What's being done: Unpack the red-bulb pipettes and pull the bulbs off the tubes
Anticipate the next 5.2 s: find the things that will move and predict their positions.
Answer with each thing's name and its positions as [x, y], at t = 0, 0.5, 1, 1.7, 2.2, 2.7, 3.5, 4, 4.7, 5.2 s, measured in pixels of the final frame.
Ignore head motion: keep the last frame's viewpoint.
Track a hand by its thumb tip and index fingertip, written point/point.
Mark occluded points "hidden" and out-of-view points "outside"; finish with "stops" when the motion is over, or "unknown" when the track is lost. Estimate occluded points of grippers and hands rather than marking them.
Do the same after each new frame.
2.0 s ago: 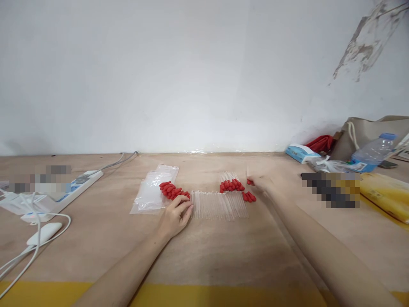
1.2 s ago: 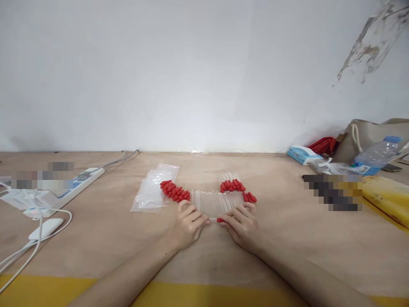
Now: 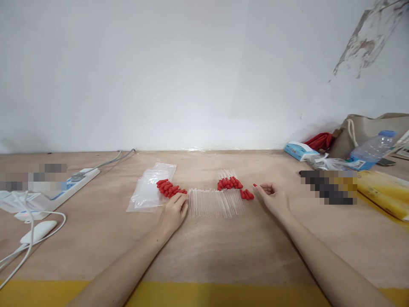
red rubber pipette bulb: hidden hidden [240, 185] [237, 177] [223, 201] [215, 216] [243, 189] [251, 185] [252, 189] hidden
clear pipette tube: hidden hidden hidden [231, 171] [207, 196] [204, 217] [190, 192] [199, 199] hidden hidden
left hand: [185, 201]/[190, 200] [194, 206]/[196, 201] [190, 205]/[193, 201] [190, 206]/[193, 203] [194, 206]/[197, 193] [205, 216]/[207, 216] [188, 202]/[194, 190] [200, 204]/[204, 205] [202, 214]/[209, 200] [200, 213]/[206, 200]
right hand: [256, 186]/[260, 186] [253, 189]/[256, 194] [246, 184]/[247, 184] [240, 177]/[238, 182] [230, 204]/[226, 201] [218, 217]/[217, 216] [246, 194]/[241, 186] [254, 187]/[254, 187] [251, 183]/[250, 186] [233, 178]/[234, 184]

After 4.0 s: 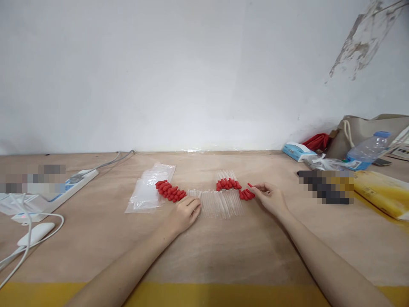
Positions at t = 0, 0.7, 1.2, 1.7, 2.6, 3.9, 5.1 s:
red rubber pipette bulb: hidden [238, 185] [235, 181] [238, 183] [239, 209] [252, 190] hidden
clear pipette tube: hidden hidden [232, 175] [227, 179] [194, 209] hidden hidden
left hand: [199, 205]/[203, 206] [200, 214]/[207, 201] [199, 214]/[205, 200] [200, 207]/[203, 192] [199, 212]/[201, 213] [208, 218]/[209, 204] [204, 215]/[204, 194]
right hand: [252, 188]/[253, 188] [250, 184]/[248, 186] [231, 178]/[232, 184] [235, 185]/[233, 184] [238, 210]/[235, 211] [253, 188]/[253, 189] [234, 181]/[228, 180]

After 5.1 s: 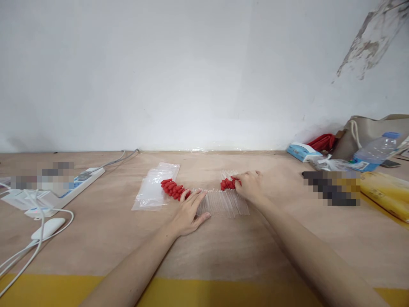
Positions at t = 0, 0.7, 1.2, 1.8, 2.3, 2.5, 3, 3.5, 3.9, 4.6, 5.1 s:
red rubber pipette bulb: [236, 180] [225, 214] [225, 216] [226, 221] [252, 187] [261, 183] [254, 191] hidden hidden hidden hidden
clear pipette tube: [233, 174] [212, 214] [213, 216] [215, 220] [204, 190] [200, 195] [204, 200] hidden hidden hidden hidden
red rubber pipette bulb: hidden hidden hidden hidden hidden hidden hidden [241, 184] [238, 182] [230, 200] [225, 216]
clear pipette tube: hidden hidden hidden hidden hidden hidden hidden hidden [234, 175] [216, 195] [213, 215]
left hand: [209, 214]/[209, 193] [213, 214]/[216, 211] [214, 214]/[215, 215] [212, 216]/[215, 218] [197, 199]/[206, 188] [198, 197]/[204, 192] [208, 207]/[210, 202] [206, 206]/[207, 201] [205, 205]/[206, 201] [206, 205]/[210, 192] [213, 215]/[214, 215]
right hand: [239, 180]/[232, 180] [236, 213]/[226, 213] [227, 216]/[225, 216] [231, 220]/[231, 225] [257, 192]/[252, 184] [260, 187]/[261, 183] [252, 192]/[252, 191] [250, 191]/[250, 190] [234, 182]/[234, 181] [234, 201]/[229, 197] [227, 217]/[226, 216]

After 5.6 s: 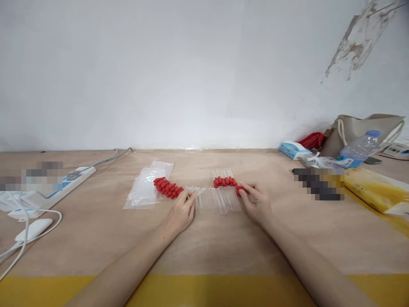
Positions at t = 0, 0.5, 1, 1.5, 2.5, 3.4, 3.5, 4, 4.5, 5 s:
red rubber pipette bulb: [239, 188] [250, 184] [252, 186] [249, 177] [249, 177] [249, 177] [249, 177] [249, 177] [249, 177] [246, 174]
red rubber pipette bulb: hidden hidden hidden [221, 182] [214, 208] [217, 217] [224, 212] [251, 183] [249, 189] [249, 189]
clear pipette tube: hidden hidden hidden hidden [204, 205] [207, 215] [201, 210] [200, 191] [204, 197] hidden
left hand: [193, 201]/[200, 192] [200, 201]/[206, 198] [209, 215]/[210, 198] [202, 215]/[208, 202] [204, 207]/[209, 202] [203, 211]/[206, 212] [197, 208]/[201, 208] [197, 196]/[204, 189] [207, 207]/[210, 203] [212, 217]/[214, 198]
right hand: [243, 192]/[239, 183] [252, 185]/[254, 187] [252, 182]/[252, 184] [219, 183]/[218, 182] [225, 210]/[217, 210] [222, 216]/[223, 218] [228, 211]/[228, 213] [252, 185]/[252, 184] [254, 178]/[251, 177] [248, 177]/[247, 176]

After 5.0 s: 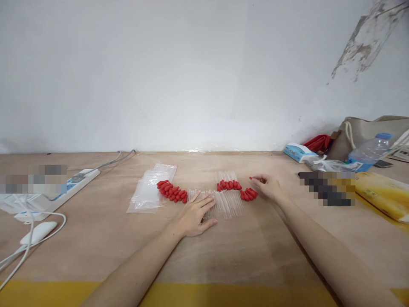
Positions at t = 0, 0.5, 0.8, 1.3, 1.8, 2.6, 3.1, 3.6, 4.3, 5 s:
red rubber pipette bulb: hidden [237, 185] [237, 185] [236, 180] [228, 208] [224, 220] [252, 190] [252, 187] [256, 189] hidden
clear pipette tube: hidden hidden hidden [233, 175] [216, 203] [214, 219] [209, 200] [210, 194] hidden hidden
left hand: [216, 222]/[218, 202] [215, 220]/[216, 200] [213, 220]/[213, 200] [213, 220]/[213, 199] [209, 206]/[214, 195] [215, 216]/[215, 218] [200, 205]/[210, 198] [207, 202]/[213, 201] [219, 220]/[220, 200] [214, 218]/[216, 202]
right hand: [253, 180]/[251, 179] [251, 180]/[250, 184] [236, 182]/[235, 181] [236, 180]/[233, 181] [236, 209]/[229, 205] [228, 221]/[229, 224] [256, 194]/[253, 187] [254, 188]/[255, 187] [255, 182]/[254, 184] [236, 183]/[235, 187]

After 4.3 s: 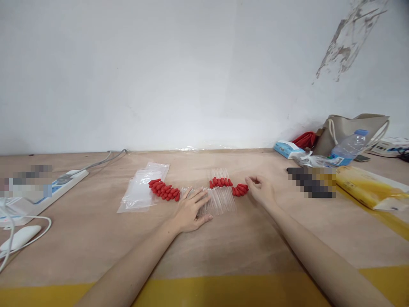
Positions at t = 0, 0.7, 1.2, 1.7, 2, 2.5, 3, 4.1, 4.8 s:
red rubber pipette bulb: [229, 182] [227, 180] [221, 202] [217, 212] [218, 216] [234, 197] [250, 179] [242, 186] hidden
clear pipette tube: hidden [223, 173] [209, 196] [206, 211] [207, 215] [199, 195] [201, 192] hidden hidden
red-bulb pipette: hidden hidden hidden hidden hidden hidden hidden [228, 179] [223, 171]
left hand: [211, 217]/[212, 198] [207, 215]/[208, 199] [202, 203]/[204, 190] [205, 210]/[208, 210] [203, 211]/[207, 213] [190, 202]/[199, 193] [199, 197]/[204, 197] [211, 217]/[212, 198] [200, 203]/[200, 184]
right hand: [246, 178]/[245, 180] [228, 180]/[227, 184] [229, 203]/[223, 200] [220, 212]/[219, 212] [221, 216]/[221, 218] [237, 201]/[233, 195] [252, 182]/[253, 182] [237, 178]/[238, 180] [230, 179]/[225, 175]

